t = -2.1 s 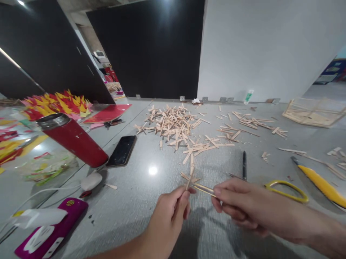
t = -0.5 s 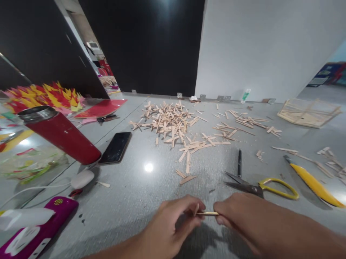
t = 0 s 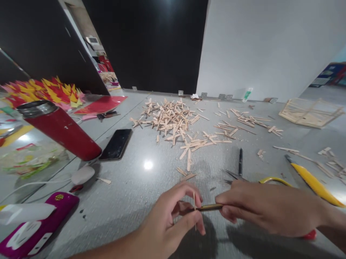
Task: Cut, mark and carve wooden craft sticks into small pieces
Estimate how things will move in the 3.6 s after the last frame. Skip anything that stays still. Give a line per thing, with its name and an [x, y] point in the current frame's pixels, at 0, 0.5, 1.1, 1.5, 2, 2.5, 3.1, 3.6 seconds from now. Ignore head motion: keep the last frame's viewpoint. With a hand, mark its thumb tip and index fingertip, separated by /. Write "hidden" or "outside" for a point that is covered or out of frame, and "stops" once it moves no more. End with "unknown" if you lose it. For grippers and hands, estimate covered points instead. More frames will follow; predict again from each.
slim gold craft knife: [212, 207] [212, 200] [213, 193] [202, 201] [202, 200] [202, 200] [200, 200] [201, 205]
flat wooden craft stick: [195, 207] [188, 192] [190, 205] [189, 199] [188, 198] [190, 200] stops
left hand: [202, 211]/[198, 213] [192, 189]/[198, 197] [183, 195]/[187, 197] [183, 200]/[177, 214] [183, 199]/[179, 213] [185, 201]/[178, 217] [188, 207]/[182, 216] [189, 212]/[183, 222]

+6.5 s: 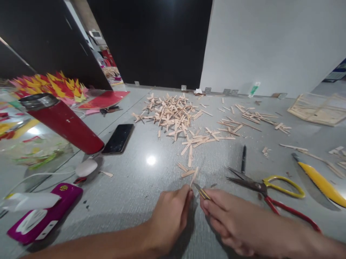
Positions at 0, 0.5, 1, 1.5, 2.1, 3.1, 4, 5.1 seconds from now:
slim gold craft knife: hidden hidden [200, 194] [201, 192] [200, 185] [199, 191] [207, 184] [203, 200]
flat wooden craft stick: [192, 181] [191, 178] [193, 178] [194, 180] [186, 175] [188, 178] [195, 181] [188, 198]
left hand: [190, 193]/[190, 207] [189, 191]/[190, 205] [189, 193]/[191, 206] [191, 195]/[192, 207] [186, 183]/[190, 194] [187, 190]/[189, 201] [191, 189]/[192, 202] [201, 200]/[197, 184]

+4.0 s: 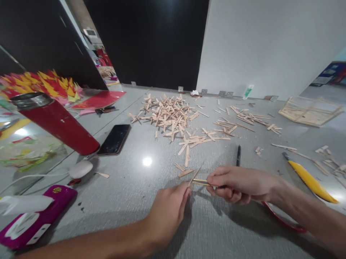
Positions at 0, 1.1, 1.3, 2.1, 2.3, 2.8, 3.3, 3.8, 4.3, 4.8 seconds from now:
slim gold craft knife: [204, 183] [200, 198] [202, 200] [208, 178] [209, 182] [207, 182] [197, 189] [196, 190] [191, 191] [199, 186]
flat wooden craft stick: [192, 180] [185, 196] [188, 202] [180, 183] [182, 178] [185, 179] [185, 192] [184, 191] [183, 191] [181, 174]
left hand: [188, 188]/[189, 201] [198, 198]/[194, 182] [200, 212]/[194, 200] [190, 186]/[194, 180] [189, 184]/[195, 175] [189, 186]/[194, 189] [183, 188]/[179, 201] [184, 188]/[179, 201] [184, 189]/[177, 204] [182, 167]/[181, 170]
right hand: [206, 189]/[216, 193] [207, 201]/[217, 215] [209, 203]/[224, 216] [214, 184]/[206, 187] [222, 187]/[204, 182] [233, 187]/[205, 183] [227, 192]/[195, 184] [226, 195]/[194, 184] [221, 201]/[195, 189] [215, 200]/[191, 180]

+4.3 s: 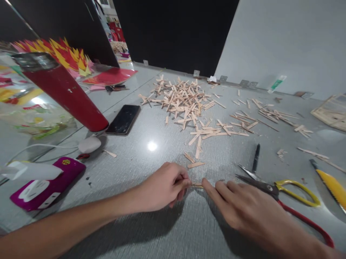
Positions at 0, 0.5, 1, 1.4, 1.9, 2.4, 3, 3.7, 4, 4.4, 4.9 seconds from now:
slim gold craft knife: [201, 186] [210, 182] [212, 185] [212, 179] [214, 182] [208, 191] [216, 184] [217, 177] [218, 177] [213, 177] [212, 177]
flat wooden craft stick: [192, 185] [192, 167] [188, 160] [189, 163] [193, 164] [193, 167] [199, 172] [199, 171] [200, 165] stops
left hand: [194, 182]/[184, 197] [196, 160]/[192, 163] [200, 172]/[192, 149] [194, 172]/[191, 149] [195, 180]/[194, 151] [192, 186]/[194, 154] [195, 187]/[204, 160] [196, 181]/[193, 149] [196, 170]/[196, 169] [198, 176]/[193, 195] [198, 177]/[194, 193]
right hand: [233, 203]/[205, 184] [227, 201]/[203, 175] [217, 199]/[195, 179] [221, 188]/[210, 190] [215, 201]/[213, 213] [218, 244]/[231, 228] [217, 196]/[235, 209] [220, 176]/[231, 192] [220, 186]/[226, 200] [209, 181]/[220, 198] [208, 180]/[218, 201]

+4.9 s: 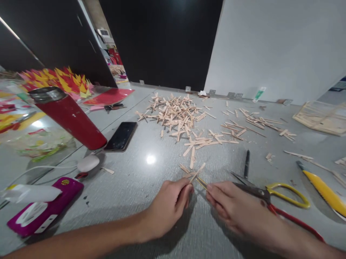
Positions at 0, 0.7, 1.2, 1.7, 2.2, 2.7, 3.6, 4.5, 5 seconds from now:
slim gold craft knife: [204, 185] [199, 189] [199, 190] [208, 187] [211, 189] [204, 191] [207, 174] [200, 193] [203, 194]
left hand: [192, 186]/[189, 203] [193, 186]/[189, 203] [192, 185]/[188, 201] [188, 182]/[188, 198] [188, 182]/[187, 198] [190, 187]/[188, 201] [187, 176]/[190, 173] [191, 188]/[187, 203] [190, 188]/[188, 203]
right hand: [201, 189]/[211, 208] [196, 193]/[202, 208] [197, 195]/[203, 211] [205, 193]/[213, 203] [211, 194]/[215, 203] [199, 205]/[206, 211] [210, 180]/[212, 194] [193, 223]/[187, 212] [207, 209]/[200, 219]

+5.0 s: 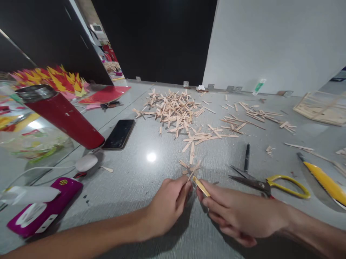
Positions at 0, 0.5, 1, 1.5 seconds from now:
slim gold craft knife: [203, 189] [200, 192] [205, 193] [243, 172]
flat wooden craft stick: [192, 173] [192, 174] [197, 185] [188, 190]
left hand: [190, 184]/[189, 198] [190, 184]/[189, 198] [204, 195]/[200, 182] [204, 189]/[193, 190]
right hand: [207, 204]/[201, 213] [195, 207]/[186, 194] [206, 195]/[212, 214] [242, 172]/[249, 188]

